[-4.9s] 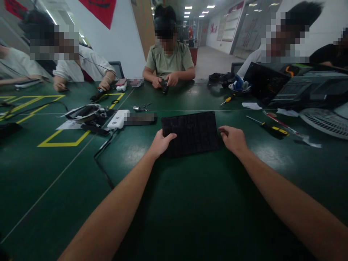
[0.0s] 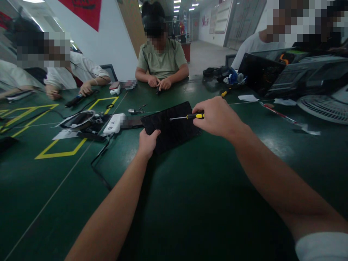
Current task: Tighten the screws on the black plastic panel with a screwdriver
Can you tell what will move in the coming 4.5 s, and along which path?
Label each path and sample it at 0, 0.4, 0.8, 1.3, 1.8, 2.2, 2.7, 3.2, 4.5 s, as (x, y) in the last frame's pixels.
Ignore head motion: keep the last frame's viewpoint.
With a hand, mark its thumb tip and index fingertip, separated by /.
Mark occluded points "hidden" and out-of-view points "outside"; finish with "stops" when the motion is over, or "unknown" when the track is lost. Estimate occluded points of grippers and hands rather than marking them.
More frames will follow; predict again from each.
black and yellow screwdriver: (193, 117) (189, 118) (193, 112) (198, 112) (186, 111) (182, 117) (185, 116) (186, 116) (189, 117)

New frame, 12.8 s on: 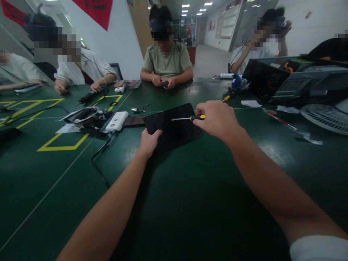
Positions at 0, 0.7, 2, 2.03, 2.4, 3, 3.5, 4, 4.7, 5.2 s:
black plastic panel: (172, 128) (172, 128) (172, 128) (172, 128) (172, 128) (172, 128) (175, 127) (180, 125) (183, 126) (183, 126)
black and yellow screwdriver: (196, 117) (196, 119) (195, 119) (195, 119) (195, 119) (196, 119) (199, 118) (205, 115) stops
small silver screw: (172, 120) (172, 120) (172, 120) (172, 120) (172, 120) (173, 120) (178, 119) (185, 117) stops
left hand: (162, 131)/(159, 128) (162, 131)/(159, 128) (162, 131)/(159, 127) (162, 131)/(159, 127) (162, 131)/(159, 127) (162, 131)/(159, 127) (165, 130)/(162, 126) (170, 129)/(169, 122) (173, 128)/(172, 123) (173, 129)/(172, 124)
right hand: (196, 120)/(198, 117) (193, 119)/(198, 118) (195, 121)/(198, 119) (195, 121)/(198, 119) (198, 122)/(198, 119) (197, 121)/(198, 119) (201, 120)/(202, 118) (205, 117)/(206, 114) (208, 119)/(209, 115) (208, 119)/(210, 115)

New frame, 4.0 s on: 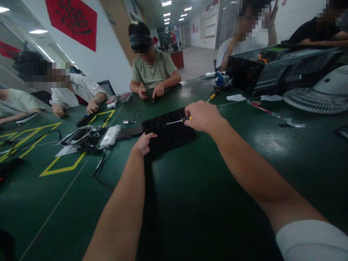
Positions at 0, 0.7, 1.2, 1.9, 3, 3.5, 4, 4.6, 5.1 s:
right hand: (185, 121)/(187, 118) (189, 122)/(191, 118) (189, 122)/(191, 119) (190, 122)/(191, 119) (189, 123)/(191, 120) (186, 120)/(194, 120) (190, 124)/(193, 120) (187, 123)/(196, 123) (187, 124)/(195, 124)

